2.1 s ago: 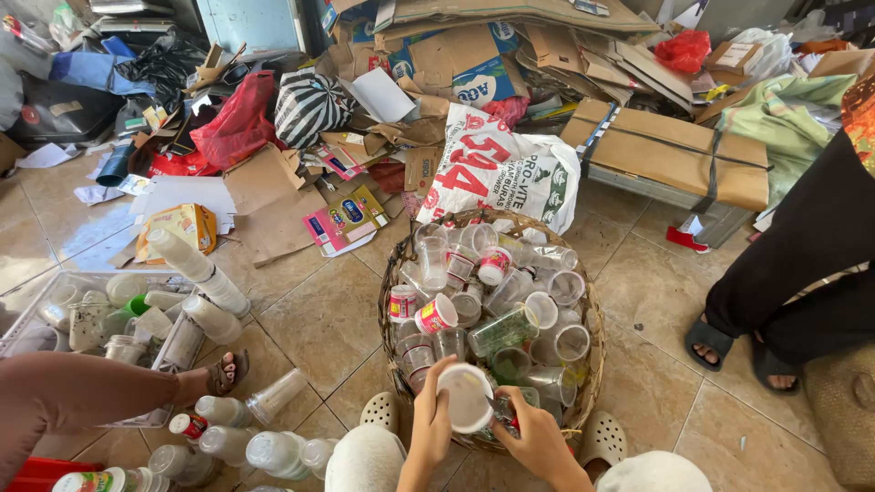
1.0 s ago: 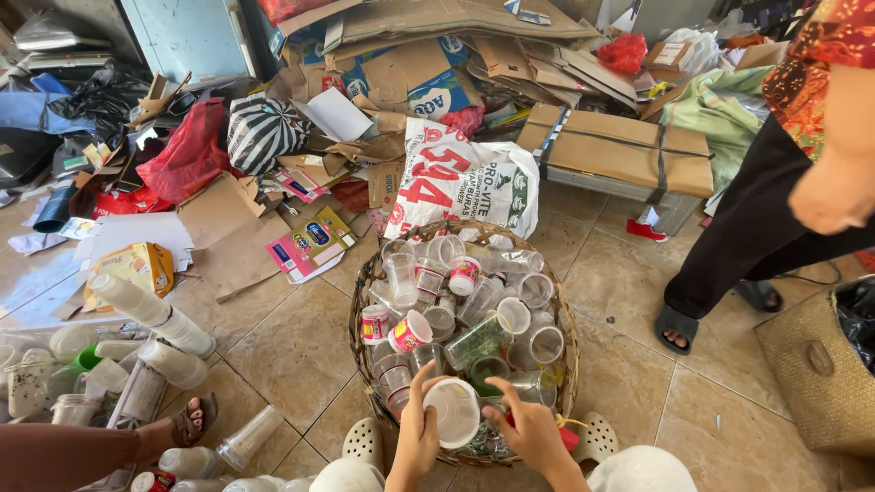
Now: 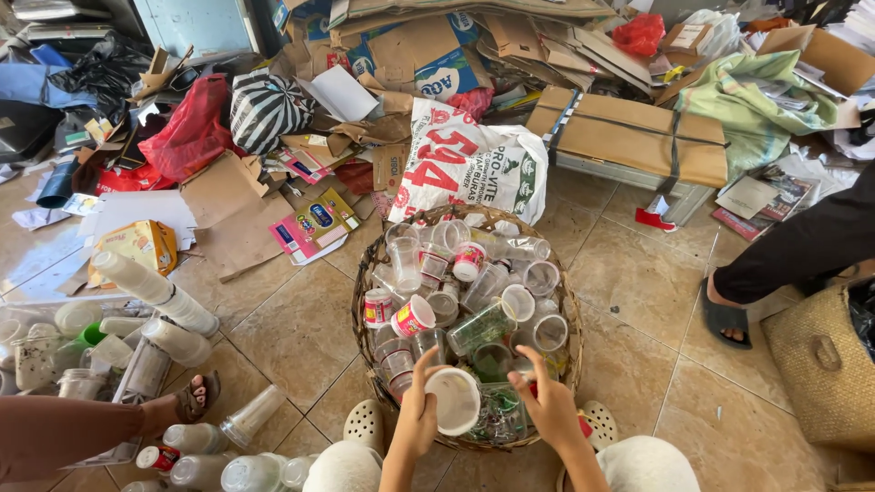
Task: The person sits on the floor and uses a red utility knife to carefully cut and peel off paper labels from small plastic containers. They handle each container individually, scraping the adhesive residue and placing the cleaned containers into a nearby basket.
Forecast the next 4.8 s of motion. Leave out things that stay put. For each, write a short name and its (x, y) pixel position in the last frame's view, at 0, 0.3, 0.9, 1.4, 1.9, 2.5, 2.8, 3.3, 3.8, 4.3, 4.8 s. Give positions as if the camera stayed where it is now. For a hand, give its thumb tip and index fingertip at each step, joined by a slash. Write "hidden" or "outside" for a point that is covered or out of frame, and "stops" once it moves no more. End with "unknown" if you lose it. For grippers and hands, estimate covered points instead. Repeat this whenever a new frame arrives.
red utility knife: (558, 410) (542, 418) (545, 418) (546, 418) (537, 419) stops
left hand: (430, 406)/(436, 348) (422, 400)/(419, 347) (427, 404)/(427, 349) (431, 406)/(434, 350) (427, 403)/(438, 351) (432, 401)/(435, 348) (428, 400)/(429, 347) (442, 400)/(453, 350) (440, 399)/(455, 351) (441, 399)/(450, 353) (433, 394)/(440, 351)
right hand: (514, 375)/(521, 345) (481, 415)/(480, 379) (493, 412)/(491, 373) (496, 407)/(496, 369) (485, 409)/(497, 365) (492, 395)/(496, 358) (493, 398)/(493, 360) (492, 396)/(508, 355) (492, 396)/(511, 355) (490, 393)/(505, 361) (488, 401)/(494, 362)

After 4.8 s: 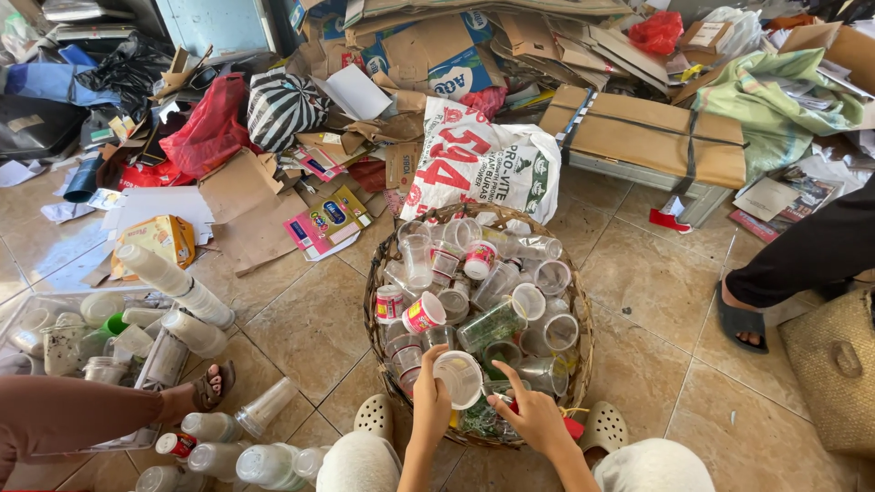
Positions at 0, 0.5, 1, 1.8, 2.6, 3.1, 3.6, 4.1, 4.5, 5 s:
white plastic cup with printed label: (457, 380) (460, 379) (462, 393) (474, 364) (456, 360) (466, 369) (469, 372) (466, 376) (480, 393) (463, 389)
red utility knife: (543, 415) (545, 415) (534, 399) (512, 431) (523, 442) (529, 416) (531, 412) (542, 409) (562, 401) (536, 416)
left hand: (437, 389)/(445, 346) (438, 387)/(450, 349) (442, 400)/(452, 352) (462, 376)/(422, 345) (457, 376)/(434, 348) (469, 396)/(441, 355) (472, 400)/(440, 358) (474, 401)/(439, 364) (478, 418)/(459, 379) (459, 409)/(427, 372)
right hand: (491, 397)/(499, 359) (491, 399)/(505, 355) (503, 383)/(511, 353) (503, 380)/(499, 383) (549, 375)/(514, 426) (500, 402)/(506, 395) (505, 399)/(512, 394) (517, 393)/(523, 397) (541, 374)/(546, 365) (510, 391)/(510, 391)

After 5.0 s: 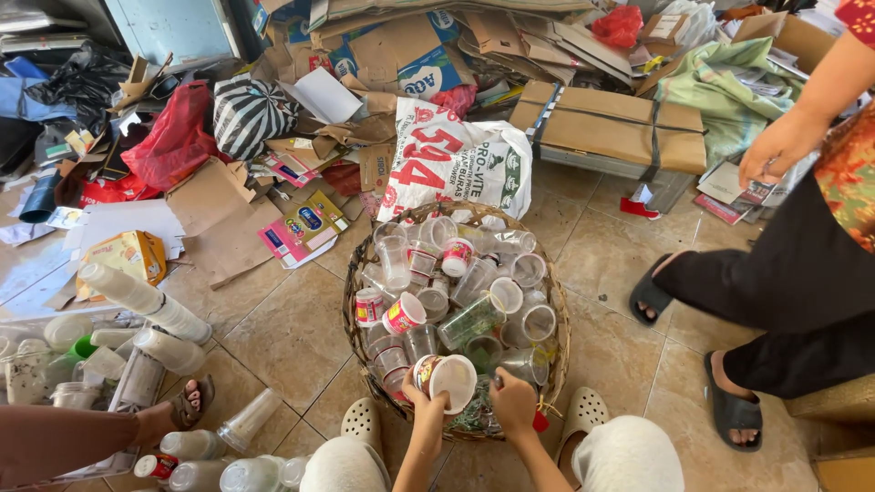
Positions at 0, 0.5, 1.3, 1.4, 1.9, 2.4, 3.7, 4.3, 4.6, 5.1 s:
white plastic cup with printed label: (447, 381) (442, 377) (449, 378) (449, 378) (446, 379) (463, 385) (426, 369) (433, 371) stops
red utility knife: (520, 403) (508, 404) (518, 401) (518, 401) (517, 397) (532, 391) (495, 406) (527, 395) (521, 403) (517, 405)
left hand: (444, 402)/(411, 367) (444, 396)/(415, 369) (449, 399)/(419, 369) (450, 399)/(419, 370) (444, 401)/(418, 366) (457, 410)/(435, 365) (431, 390)/(404, 364) (436, 393)/(418, 366) (437, 395)/(409, 366) (440, 391)/(411, 370)
right hand: (494, 380)/(494, 380) (485, 398)/(483, 392) (496, 389)/(499, 391) (498, 388)/(501, 393) (491, 389)/(490, 373) (508, 368)/(506, 362) (460, 397)/(461, 370) (486, 372)/(481, 359) (476, 389)/(473, 387) (470, 395)/(462, 384)

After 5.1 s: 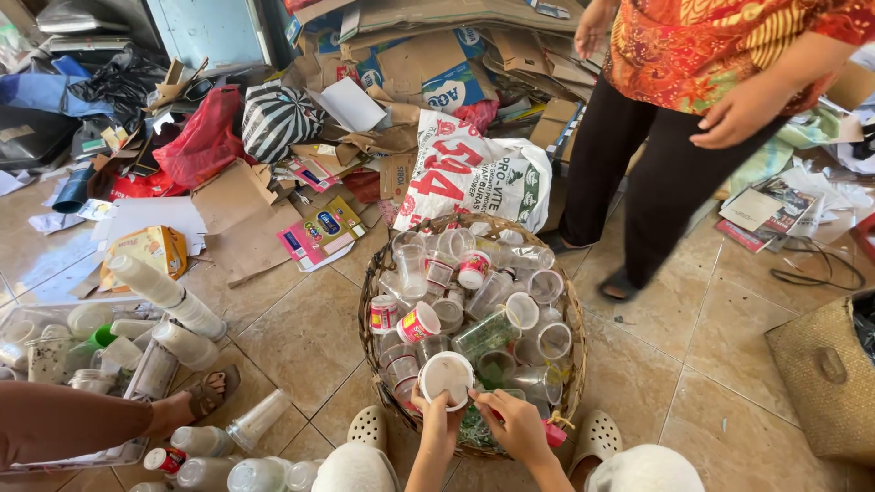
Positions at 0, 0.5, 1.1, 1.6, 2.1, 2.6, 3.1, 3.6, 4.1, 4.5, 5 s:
white plastic cup with printed label: (446, 380) (449, 389) (426, 379) (429, 380) (431, 380) (424, 375) (440, 376) (447, 378) (459, 386) (459, 378) (445, 381)
red utility knife: (526, 422) (542, 399) (521, 453) (539, 466) (540, 461) (522, 427) (532, 414) (544, 410) (548, 417) (539, 416) (529, 431)
round wicker basket of plastic cups: (472, 335) (472, 335) (472, 335) (473, 343) (473, 357) stops
left hand: (448, 402)/(420, 378) (448, 411)/(429, 390) (428, 400)/(400, 382) (429, 400)/(404, 380) (431, 401)/(407, 379) (432, 393)/(411, 380) (443, 398)/(430, 378) (448, 400)/(434, 376) (455, 408)/(435, 371) (455, 397)/(430, 374) (447, 404)/(428, 380)
right hand: (478, 408)/(471, 397) (515, 370)/(513, 359) (460, 456)/(463, 445) outside (471, 474)/(473, 474) (474, 412)/(469, 398) (486, 391)/(482, 373) (498, 390)/(493, 379) (498, 403)/(493, 397) (487, 396)/(482, 383) (476, 417)/(467, 403)

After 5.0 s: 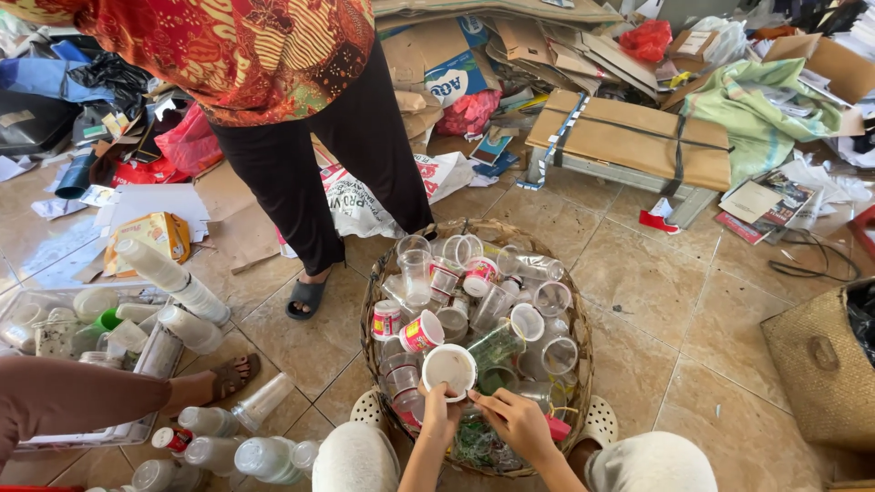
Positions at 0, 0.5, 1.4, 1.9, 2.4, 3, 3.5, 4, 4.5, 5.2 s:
left hand: (451, 395)/(431, 371) (450, 392)/(421, 370) (454, 398)/(431, 368) (457, 400)/(437, 363) (461, 397)/(436, 368) stops
right hand: (481, 407)/(471, 394) (474, 397)/(471, 385) (486, 399)/(479, 386) stops

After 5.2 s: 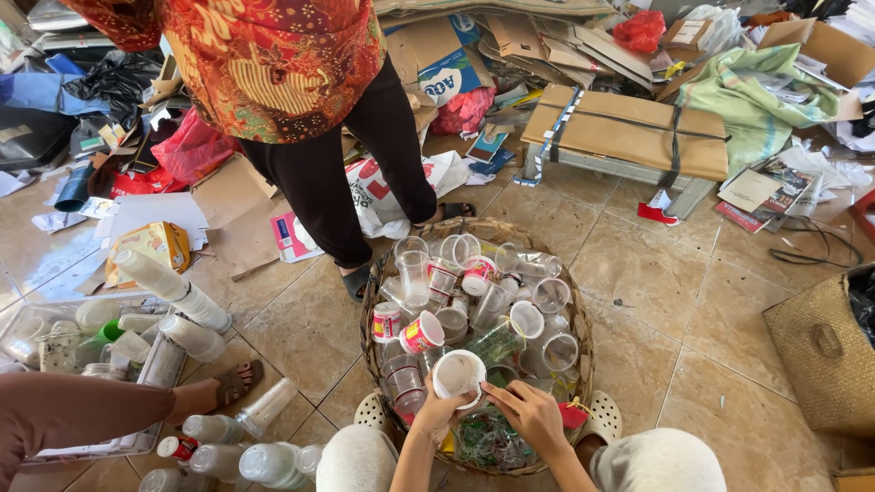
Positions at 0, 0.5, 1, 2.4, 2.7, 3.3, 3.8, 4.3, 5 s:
white plastic cup with printed label: (459, 379) (461, 383) (452, 379) (475, 383) (485, 383) (463, 370) (466, 381) (471, 404) (455, 444)
red utility knife: (545, 411) (550, 411) (553, 412) (518, 401) (520, 416) (515, 399) (518, 397) (532, 412) (532, 459)
left hand: (470, 396)/(444, 366) (473, 401)/(445, 375) (463, 397)/(428, 374) (481, 404)/(450, 360) (485, 410)/(459, 356) (458, 374)/(436, 356) (448, 370)/(447, 359) (453, 385)/(478, 392) (439, 431)/(461, 424)
right hand: (492, 396)/(484, 383) (498, 394)/(491, 379) (499, 394)/(493, 377) (489, 385)/(502, 388) (491, 384)/(499, 378) (485, 385)/(493, 383) (488, 388)/(493, 386) (502, 410)/(501, 404) (523, 457)/(511, 427)

